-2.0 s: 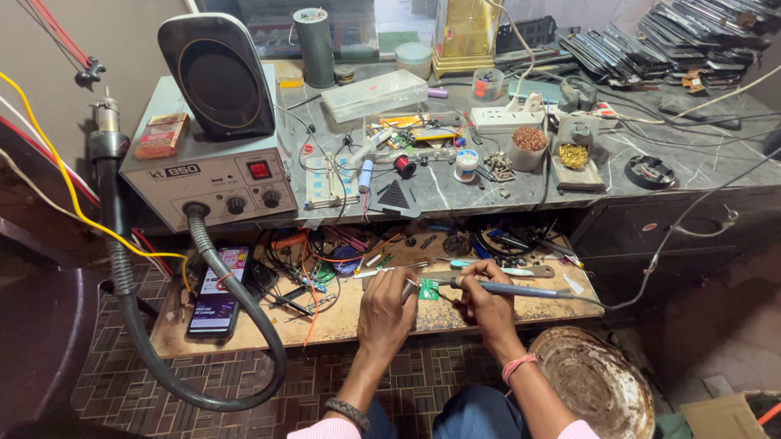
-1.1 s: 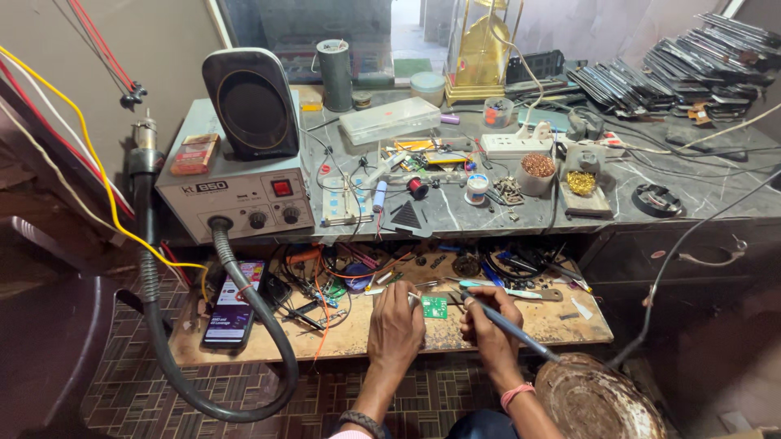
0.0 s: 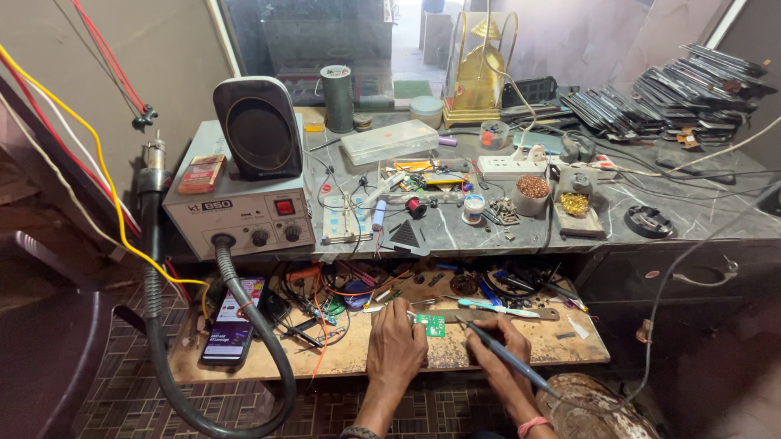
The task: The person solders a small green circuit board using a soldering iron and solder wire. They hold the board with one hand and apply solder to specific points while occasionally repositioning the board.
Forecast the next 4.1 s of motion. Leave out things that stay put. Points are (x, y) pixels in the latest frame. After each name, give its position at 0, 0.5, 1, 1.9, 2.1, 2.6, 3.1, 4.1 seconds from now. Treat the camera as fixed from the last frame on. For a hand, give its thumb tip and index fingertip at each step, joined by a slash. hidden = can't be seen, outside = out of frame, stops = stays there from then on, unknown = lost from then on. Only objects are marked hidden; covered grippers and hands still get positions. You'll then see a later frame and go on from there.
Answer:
right hand: (469, 332)/(474, 329) (470, 333)/(477, 327) (478, 325)/(486, 327) (476, 328)/(483, 329) (478, 326)/(485, 328) (472, 333)/(480, 327) (480, 320)/(489, 323) (466, 315)/(476, 297)

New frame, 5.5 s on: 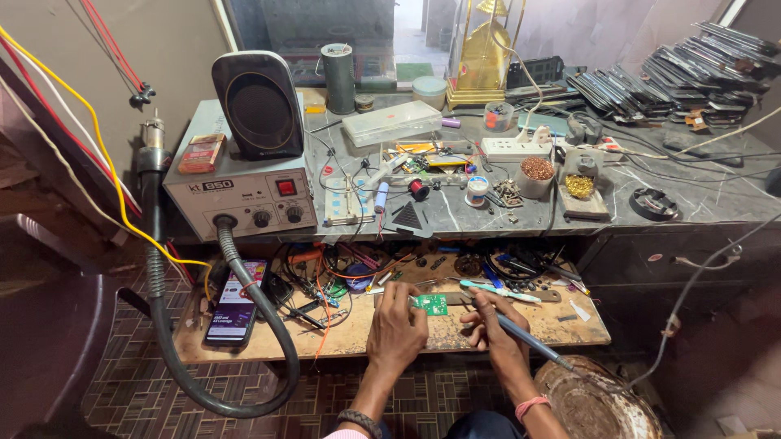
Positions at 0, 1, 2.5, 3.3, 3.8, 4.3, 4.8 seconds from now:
blue-grey soldering iron: (509, 324) (491, 312) (488, 316) (495, 315) (499, 316) (491, 314) (490, 315)
left hand: (412, 309)/(413, 297) (424, 301)/(423, 284) (431, 304)/(429, 297) (422, 294)/(412, 294) (438, 309)/(421, 301) (429, 302)/(416, 299) (439, 314)/(427, 305)
right hand: (481, 300)/(471, 292) (443, 299)/(450, 276) (443, 302)/(447, 279) (461, 292)/(463, 279) (465, 291)/(465, 280) (457, 296)/(460, 279) (453, 295)/(455, 284)

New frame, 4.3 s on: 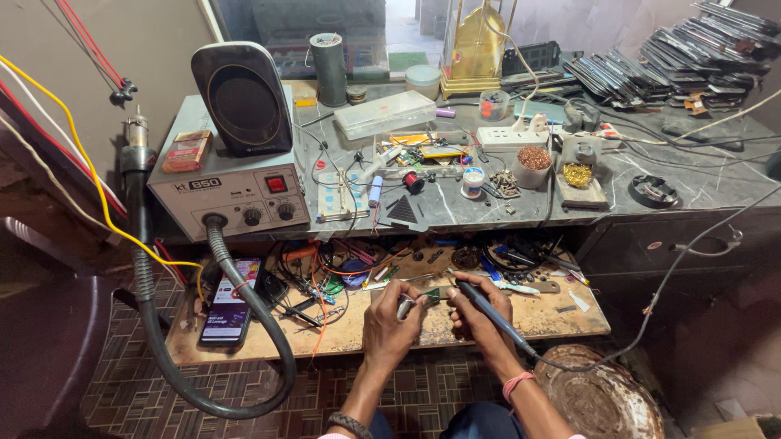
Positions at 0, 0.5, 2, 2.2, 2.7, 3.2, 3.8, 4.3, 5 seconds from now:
blue-grey soldering iron: (487, 309) (485, 310) (505, 303) (502, 299) (509, 292) (499, 303) (493, 303) (496, 306) (510, 305)
silver solder wire coil: (405, 307) (413, 311) (391, 300) (390, 302) (393, 303) (397, 304) (400, 306) (406, 307) (408, 309)
left hand: (423, 299)/(410, 296) (434, 310)/(421, 301) (407, 291)/(398, 288) (407, 290)/(405, 293) (409, 288)/(409, 282) (411, 292)/(411, 288) (414, 297)/(414, 290) (422, 301)/(422, 294) (425, 302)/(423, 298)
right hand: (451, 292)/(454, 274) (447, 290)/(450, 279) (464, 286)/(457, 282) (460, 293)/(459, 280) (466, 287)/(468, 280) (468, 283)/(467, 273) (462, 286)/(456, 273) (459, 288)/(454, 281) (465, 295)/(469, 289)

